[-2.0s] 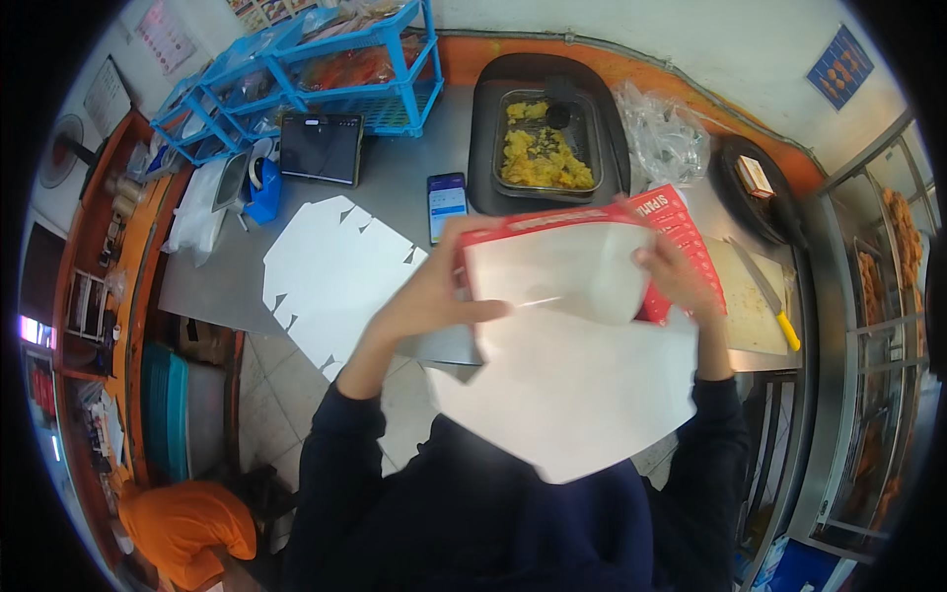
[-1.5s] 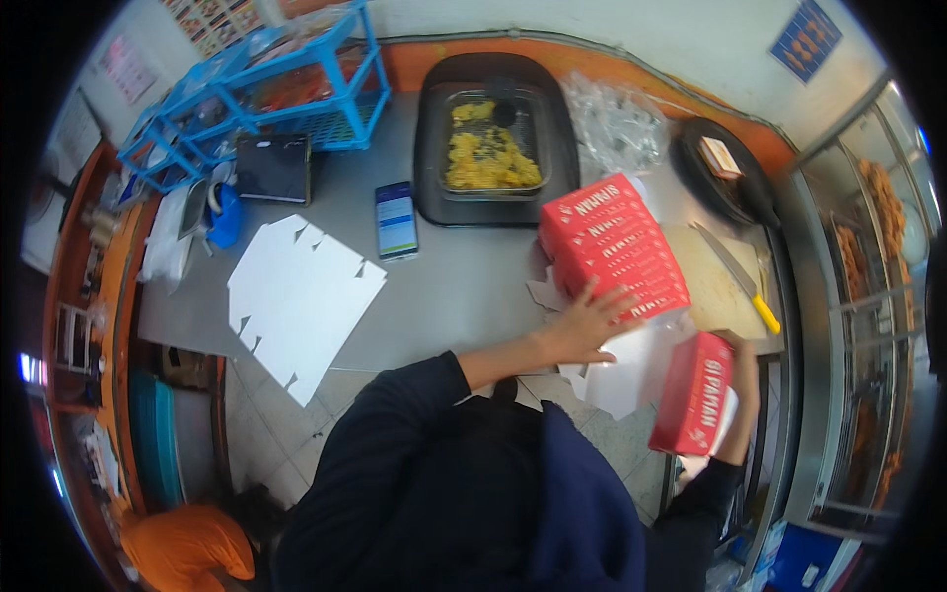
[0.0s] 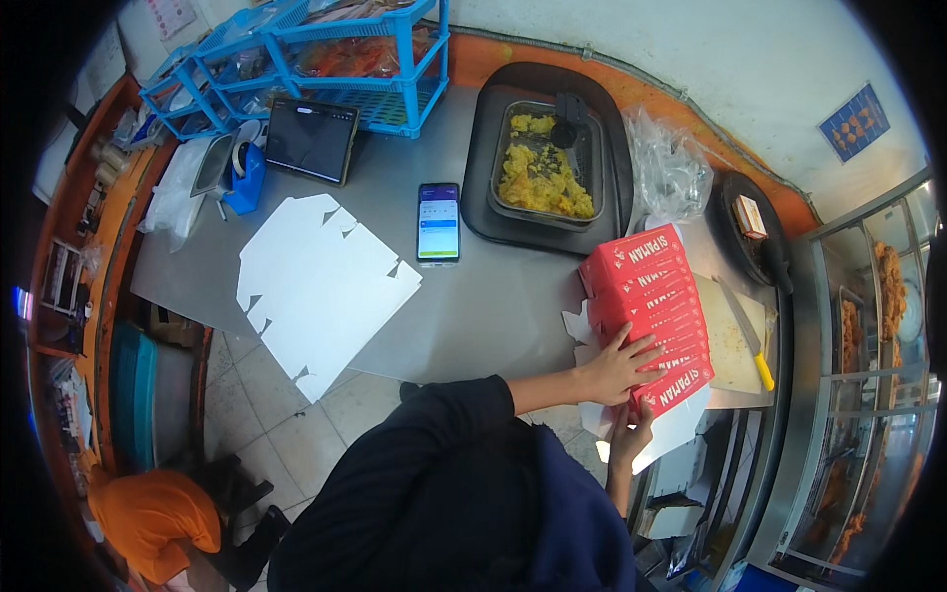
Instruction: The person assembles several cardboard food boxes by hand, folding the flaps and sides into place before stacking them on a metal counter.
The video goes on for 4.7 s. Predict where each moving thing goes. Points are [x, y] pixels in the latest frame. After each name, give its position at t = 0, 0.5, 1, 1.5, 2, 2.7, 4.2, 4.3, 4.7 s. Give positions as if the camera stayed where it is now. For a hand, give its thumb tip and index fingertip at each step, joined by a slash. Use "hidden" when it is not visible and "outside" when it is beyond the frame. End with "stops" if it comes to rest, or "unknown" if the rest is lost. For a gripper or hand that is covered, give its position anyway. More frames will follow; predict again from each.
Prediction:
red and white cardboard food box: [670, 391] [673, 383] [665, 384] [666, 380] [665, 378] [667, 370] [652, 350] [651, 349] [673, 376]
right hand: [625, 406]/[642, 398] [627, 395]/[647, 386] [612, 397]/[620, 389] [608, 382]/[613, 375] [611, 384]/[615, 374] [613, 379]/[617, 370] [599, 352]/[607, 347] [594, 359]/[607, 349] [636, 400]/[661, 397]

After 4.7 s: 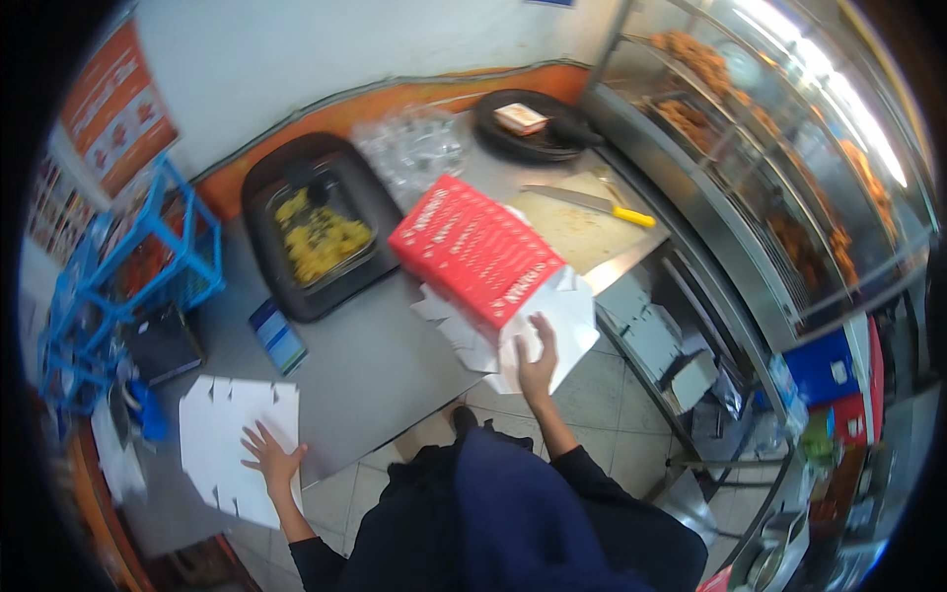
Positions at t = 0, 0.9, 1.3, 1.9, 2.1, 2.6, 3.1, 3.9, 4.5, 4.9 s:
red and white cardboard food box: [240, 444] [270, 453] [246, 457] [244, 459] [242, 454] [249, 452] [254, 449] stops
left hand: [299, 452]/[257, 425] [253, 486]/[259, 494] [250, 488]/[251, 493] [268, 486]/[264, 492] [279, 483]/[273, 489] [298, 484]/[290, 488] [307, 485]/[298, 488] [314, 482]/[303, 485] stops
right hand: [517, 338]/[537, 317] [312, 360]/[311, 345] [318, 356]/[312, 342] [323, 358]/[317, 343] [323, 361]/[316, 345] [311, 362]/[307, 345] [297, 334]/[299, 320] [312, 356]/[305, 343] stops

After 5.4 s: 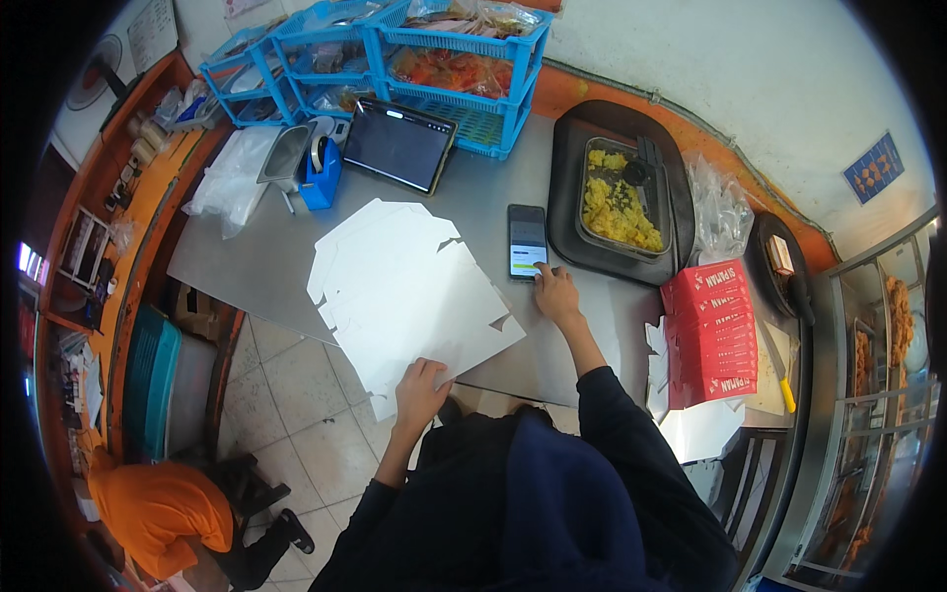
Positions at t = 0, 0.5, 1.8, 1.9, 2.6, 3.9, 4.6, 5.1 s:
red and white cardboard food box: [422, 305] [437, 304] [401, 328] [399, 331] [370, 345] [390, 383] [361, 303] [336, 284]
left hand: [449, 380]/[442, 369] [470, 381]/[461, 369] [377, 336]/[374, 302] [383, 340]/[378, 304] [425, 358]/[408, 332] [440, 404]/[409, 354] [380, 366]/[369, 348] [328, 308]/[316, 274]
right hand: [538, 277]/[537, 265] [522, 330]/[521, 316] [482, 370]/[469, 364] [485, 368]/[471, 359] [439, 379]/[432, 331] [443, 399]/[411, 383] [447, 366]/[424, 338] [441, 386]/[421, 367]

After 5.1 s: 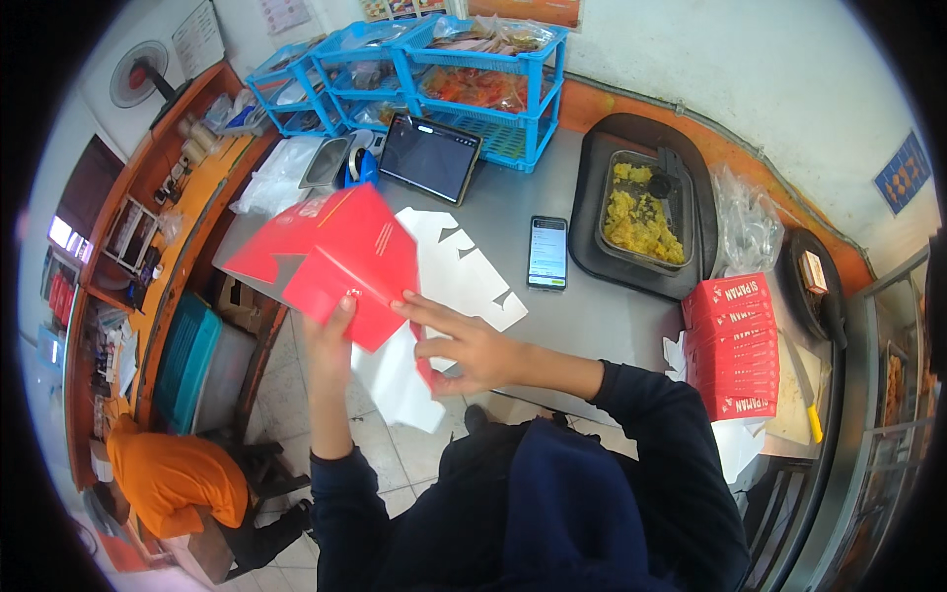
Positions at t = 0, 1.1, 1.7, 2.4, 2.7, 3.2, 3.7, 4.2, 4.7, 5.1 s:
red and white cardboard food box: [348, 274] [380, 251] [502, 252] [772, 536] [727, 494] [722, 422] [739, 429] [739, 422] [731, 423] [729, 415]
left hand: [341, 294]/[335, 266] [424, 315]/[421, 286] [535, 330]/[542, 308] [708, 536]/[734, 541] [698, 453]/[735, 431] [683, 421]/[722, 396] [684, 424]/[725, 400] [686, 414]/[724, 394] [689, 415]/[720, 390] [692, 409]/[722, 386]
right hand: [435, 374]/[415, 352] [440, 336]/[439, 310] [537, 352]/[536, 331] [763, 502]/[773, 505] [750, 471]/[757, 464] [751, 423]/[757, 418] [681, 444]/[702, 433] [691, 427]/[704, 421] [678, 426]/[685, 419] [678, 423]/[682, 418]

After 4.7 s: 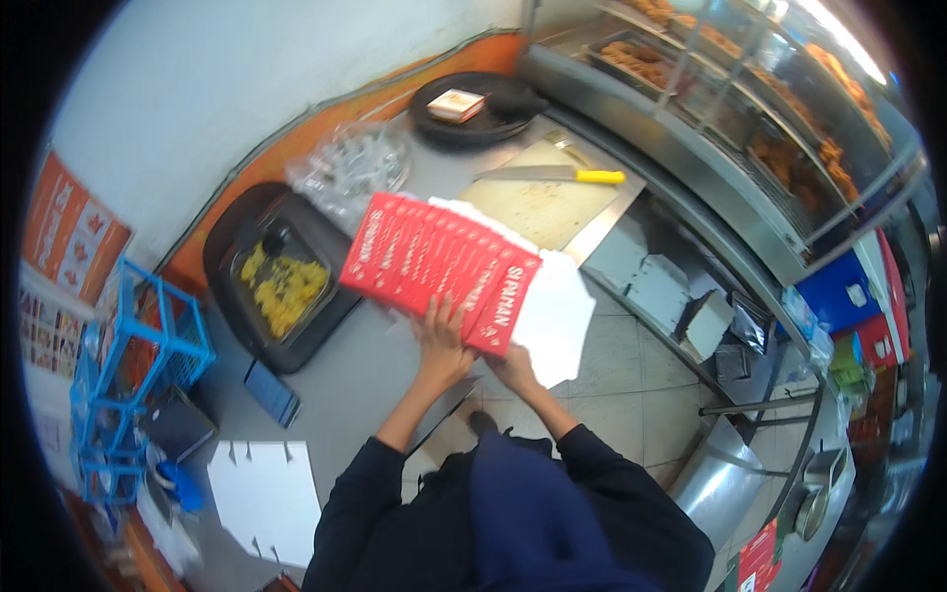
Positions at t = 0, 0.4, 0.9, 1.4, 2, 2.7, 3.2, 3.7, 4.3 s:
red and white cardboard food box: [263, 499] [263, 499] [263, 499] [263, 499] [294, 509] [223, 492] outside outside outside
left hand: [475, 344]/[459, 307] [468, 340]/[456, 303] [473, 342]/[459, 302] [338, 494]/[294, 477] [298, 492]/[295, 487] [336, 491]/[309, 473] [220, 577]/[218, 550] [234, 579]/[218, 561] [263, 508]/[253, 502]
right hand: [484, 355]/[480, 346] [484, 352]/[480, 346] [470, 354]/[465, 338] [512, 344]/[518, 324] [412, 372]/[403, 358] [307, 454]/[297, 445] [280, 552]/[269, 557] [236, 542]/[227, 558] [223, 579]/[194, 575]

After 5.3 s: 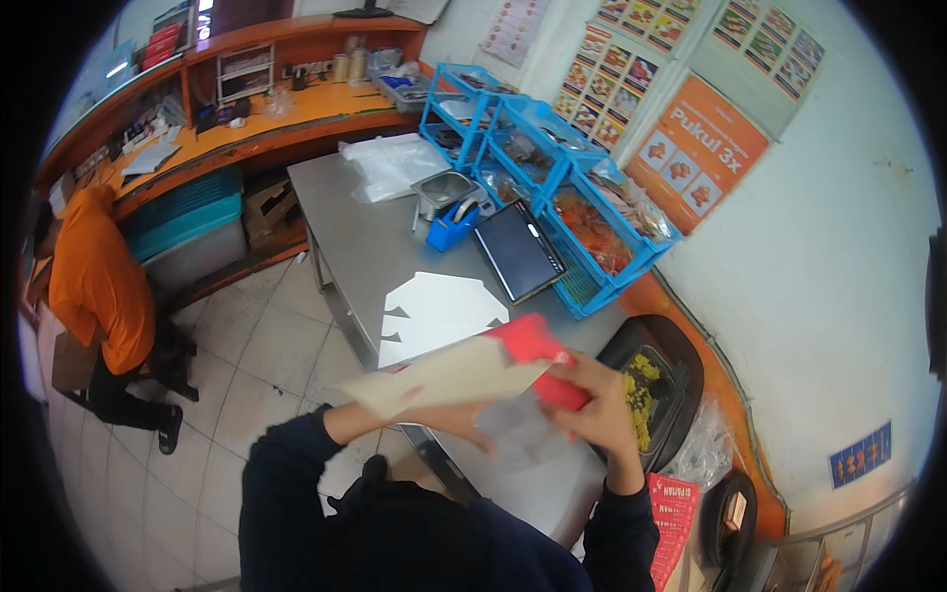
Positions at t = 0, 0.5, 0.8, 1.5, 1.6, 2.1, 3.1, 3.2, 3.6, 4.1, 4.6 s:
red and white cardboard food box: [473, 377] [467, 260] [459, 275] [437, 280] [416, 293] [470, 290] [726, 566] [705, 588] outside outside outside
left hand: [480, 443]/[518, 378] [472, 340]/[476, 338] [458, 295]/[455, 271] [459, 348]/[475, 338] [458, 357]/[473, 348] [491, 390]/[505, 366] outside outside [592, 581]/[628, 578] [581, 578]/[621, 577] [588, 575]/[625, 578]
right hand: [554, 402]/[550, 361] [473, 390]/[478, 364] [468, 376]/[476, 361] [494, 390]/[495, 384] [494, 390]/[495, 385] [487, 390]/[493, 363] outside outside outside outside [585, 582]/[599, 582]

